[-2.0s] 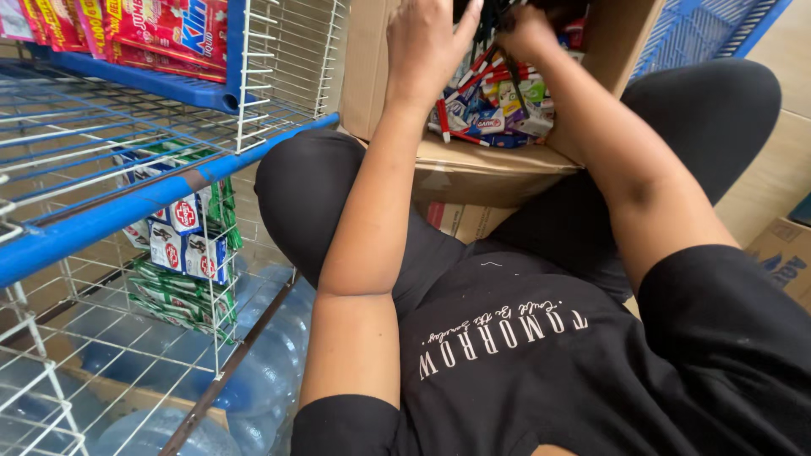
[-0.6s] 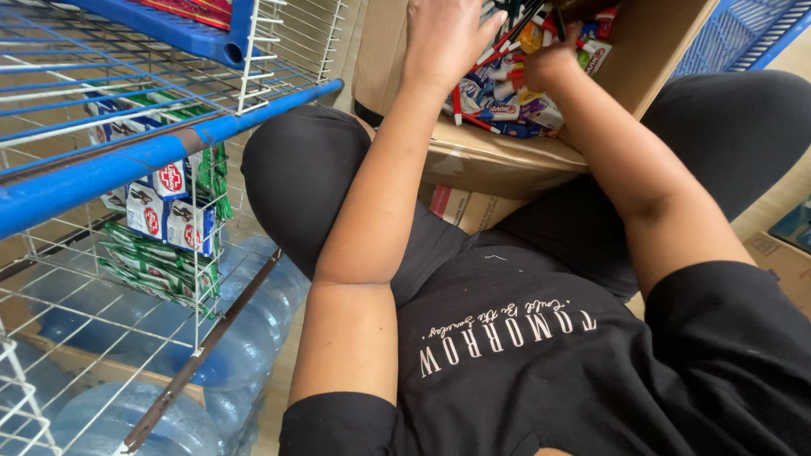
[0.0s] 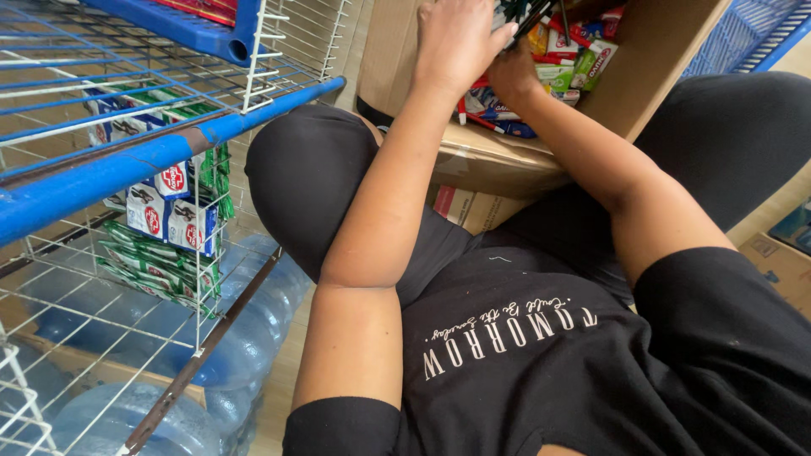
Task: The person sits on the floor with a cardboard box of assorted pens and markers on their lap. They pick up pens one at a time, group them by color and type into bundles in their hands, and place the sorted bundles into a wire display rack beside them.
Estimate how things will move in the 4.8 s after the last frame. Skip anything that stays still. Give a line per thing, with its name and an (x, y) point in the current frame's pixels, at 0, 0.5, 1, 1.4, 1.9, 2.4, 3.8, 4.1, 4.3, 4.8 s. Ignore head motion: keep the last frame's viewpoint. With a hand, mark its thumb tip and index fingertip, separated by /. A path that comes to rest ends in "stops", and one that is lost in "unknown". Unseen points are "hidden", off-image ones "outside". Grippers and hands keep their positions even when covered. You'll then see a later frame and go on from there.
bundle of red markers with white caps: hidden hidden (534, 58) outside outside (601, 21) (510, 46) (472, 67) (475, 74) (470, 101)
right hand: (491, 65)/(493, 52) (485, 43)/(487, 35) (542, 80)/(552, 72) outside outside (561, 57)/(558, 51) (482, 66)/(489, 67) (445, 91)/(464, 85) (450, 95)/(475, 94) (471, 124)/(484, 115)

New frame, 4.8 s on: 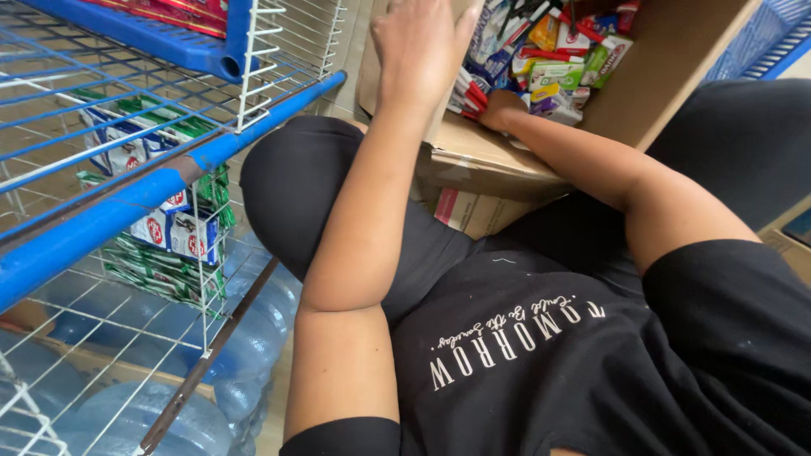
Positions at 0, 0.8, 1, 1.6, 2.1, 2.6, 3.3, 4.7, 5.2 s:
bundle of red markers with white caps: (471, 96) (490, 41) (484, 29) (479, 47) (565, 22) (553, 26) (535, 48) (602, 29) (588, 50)
left hand: (476, 10)/(444, 2) (460, 36)/(444, 31) (462, 39)/(447, 32) (472, 31)/(448, 23) (502, 28)/(473, 13) (506, 33)/(473, 14) (506, 31)/(471, 10) (509, 22)/(515, 14) (558, 50)/(559, 33)
right hand: (473, 120)/(486, 109) (464, 48)/(468, 35) (459, 33)/(463, 36) (450, 56)/(457, 60) (572, 38)/(577, 24) (541, 62)/(560, 33) (552, 71)/(559, 54) (576, 53)/(560, 45) (566, 75)/(562, 51)

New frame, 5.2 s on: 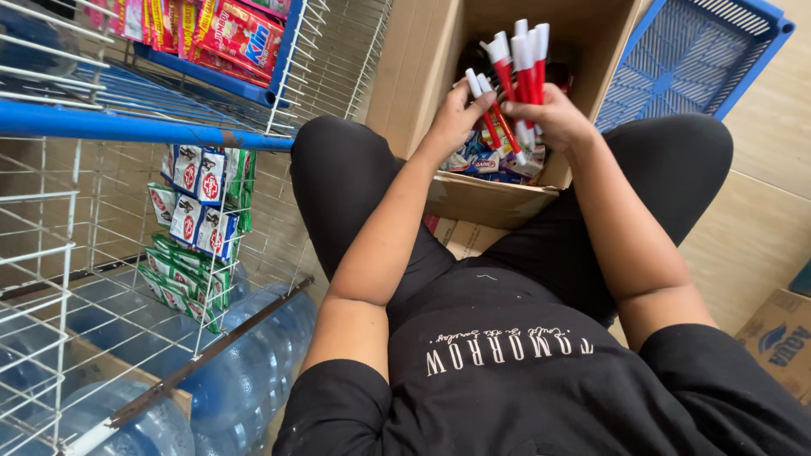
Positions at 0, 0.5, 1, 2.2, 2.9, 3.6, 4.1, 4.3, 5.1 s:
bundle of red markers with white caps: (520, 89) (506, 96) (501, 99) (475, 109) (496, 117) (459, 98) (468, 94) (477, 97) (513, 131)
left hand: (495, 87)/(497, 80) (491, 85)/(494, 84) (485, 80)/(487, 72) (495, 102)/(494, 101) (511, 113)/(511, 108) (462, 84)/(461, 70) (480, 92)/(475, 75) (492, 99)/(490, 84) (524, 139)/(528, 124)
right hand: (508, 108)/(504, 95) (496, 113)/(491, 103) (493, 119)/(486, 102) (515, 93)/(517, 84) (548, 68)/(553, 64) (496, 116)/(501, 107) (507, 101)/(468, 111) (510, 91)/(466, 102) (505, 119)/(497, 99)

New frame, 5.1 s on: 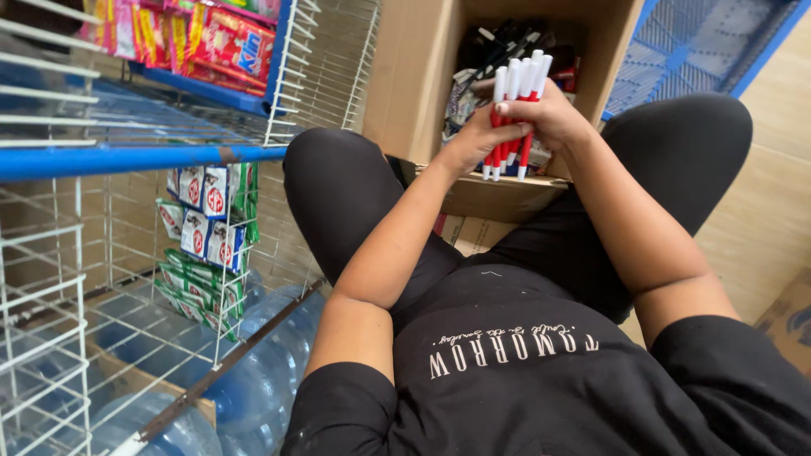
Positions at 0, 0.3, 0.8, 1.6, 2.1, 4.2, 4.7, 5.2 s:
bundle of red markers with white caps: (512, 117) (511, 117) (512, 120) (511, 137) (457, 72) (427, 15) (474, 14) (518, 39)
left hand: (524, 125)/(527, 108) (523, 134)/(528, 126) (529, 145)/(525, 137) (521, 160)/(519, 139) (480, 86)/(470, 71) outside (503, 12)/(502, 9) (532, 58)/(518, 41)
right hand: (503, 105)/(493, 85) (500, 105)/(496, 91) (499, 107)/(499, 79) (539, 69)/(499, 80) (638, 13)/(592, 15) (525, 54)/(540, 49) (514, 82)/(514, 85) (518, 66)/(519, 81)

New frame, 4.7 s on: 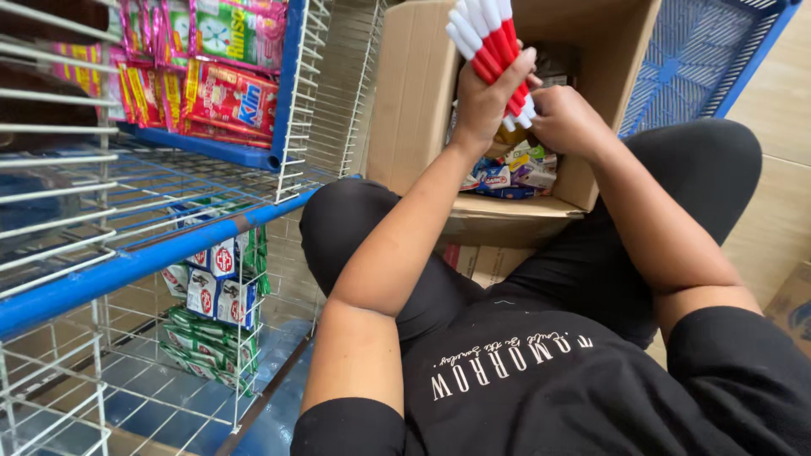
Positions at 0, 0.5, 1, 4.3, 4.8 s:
bundle of red markers with white caps: (494, 57) (535, 76) (539, 85) hidden hidden
left hand: (527, 56)/(523, 51) (553, 97)/(538, 79) (560, 138)/(546, 50) (441, 28)/(426, 33) (473, 48)/(451, 33)
right hand: (529, 115)/(528, 117) (534, 100)/(534, 114) (552, 89)/(542, 94) unknown

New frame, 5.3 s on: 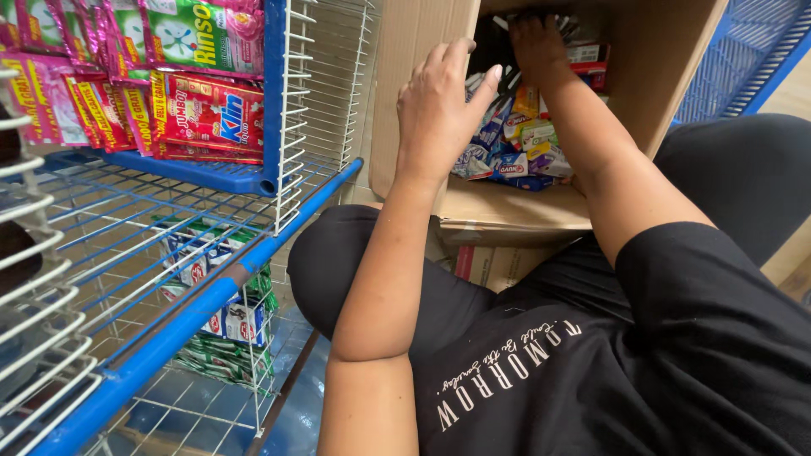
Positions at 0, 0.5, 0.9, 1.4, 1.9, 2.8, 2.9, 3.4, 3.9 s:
bundle of black markers with white caps: (522, 38) (524, 40) (532, 48) (543, 78) (604, 172) (563, 143) (559, 128) (602, 148) (597, 144)
left hand: (496, 69)/(467, 46) (492, 68)/(463, 46) (497, 66)/(467, 42) (513, 41)/(483, 23) (582, 136)/(587, 110) (528, 104)/(537, 81) (522, 97)/(531, 75) (539, 119)/(546, 98) (542, 106)/(544, 100)
right hand: (517, 67)/(505, 5) (524, 85)/(519, 36) (526, 100)/(523, 64) (554, 100)/(553, 76) (575, 133)/(560, 117) (549, 117)/(535, 103) (550, 110)/(539, 100) (597, 117)/(570, 101) (594, 107)/(567, 88)

